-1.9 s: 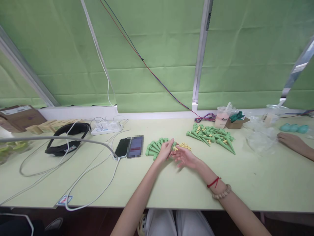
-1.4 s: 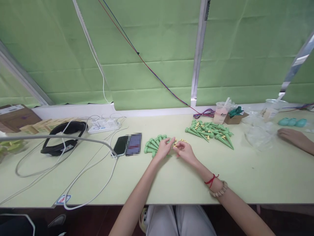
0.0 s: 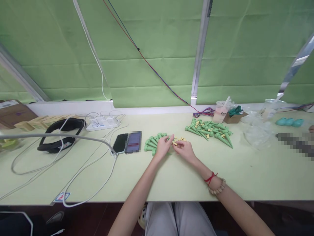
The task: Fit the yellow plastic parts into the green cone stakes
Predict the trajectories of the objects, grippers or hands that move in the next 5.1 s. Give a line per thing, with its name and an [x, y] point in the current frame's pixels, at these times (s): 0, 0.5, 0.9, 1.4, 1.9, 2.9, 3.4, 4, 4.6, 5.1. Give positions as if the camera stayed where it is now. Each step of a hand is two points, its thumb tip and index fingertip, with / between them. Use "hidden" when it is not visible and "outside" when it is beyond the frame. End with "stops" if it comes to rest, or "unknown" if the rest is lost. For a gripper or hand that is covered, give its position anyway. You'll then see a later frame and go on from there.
left hand: [174, 135]/[174, 142] [174, 134]/[177, 140] [176, 137]/[176, 144] [172, 133]/[172, 142] [177, 136]/[175, 143] [165, 133]/[164, 134] [156, 133]/[159, 133] [163, 135]/[165, 135] [167, 137]/[168, 136] [170, 144]/[170, 138]
right hand: [172, 145]/[172, 146] [173, 144]/[172, 146] [171, 147]/[173, 148] [173, 142]/[173, 142] [171, 147]/[177, 147] [172, 145]/[172, 145] [168, 154]/[168, 154] [169, 160]/[170, 158] [169, 153]/[170, 153] [193, 137]/[194, 132]

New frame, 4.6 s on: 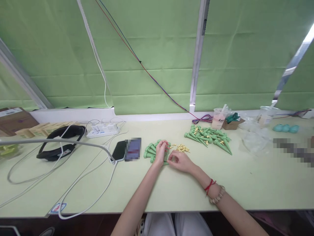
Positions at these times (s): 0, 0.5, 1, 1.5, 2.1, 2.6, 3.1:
green cone stake: hidden hidden hidden hidden [201, 138] [191, 138] [171, 147]
left hand: [167, 144]/[167, 143] [170, 151]/[170, 145] [168, 150]/[164, 144] [167, 144]/[160, 149] [163, 143]/[155, 148] [161, 144]/[155, 147] [164, 138]/[170, 141]
right hand: [169, 161]/[170, 161] [193, 144]/[193, 139] [193, 147]/[195, 140] [195, 145]/[193, 142] [198, 138]/[197, 137] [190, 136]/[190, 138] [177, 143]/[177, 150]

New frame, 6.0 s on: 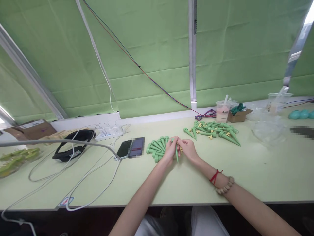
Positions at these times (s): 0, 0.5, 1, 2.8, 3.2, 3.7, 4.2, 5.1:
green cone stake: [177, 152] [177, 152] [175, 155] [177, 151] [176, 152] [177, 148] [176, 138] [177, 142]
right hand: [176, 138]/[178, 149] [179, 139]/[181, 148] [178, 140]/[179, 151] [179, 138]/[185, 147] [181, 141]/[185, 150] [182, 136]/[185, 147] stops

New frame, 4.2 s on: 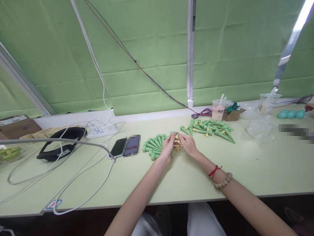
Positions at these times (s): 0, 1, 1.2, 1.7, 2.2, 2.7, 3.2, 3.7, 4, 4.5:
green cone stake: [173, 136] [174, 140] [173, 142] [170, 136] [171, 135] [164, 137] [163, 145] stops
left hand: [176, 132]/[180, 135] [175, 132]/[177, 133] [177, 133]/[180, 136] [174, 132]/[173, 133] [176, 134]/[174, 133] [169, 131]/[169, 134] [160, 132]/[163, 138] stops
right hand: [178, 134]/[181, 144] [175, 137]/[181, 145] [174, 138]/[180, 145] [173, 137]/[176, 144] [177, 134]/[182, 143] [173, 137]/[174, 149] [181, 137]/[176, 136] [186, 133]/[174, 133] [188, 131]/[174, 130] [183, 133]/[172, 131]

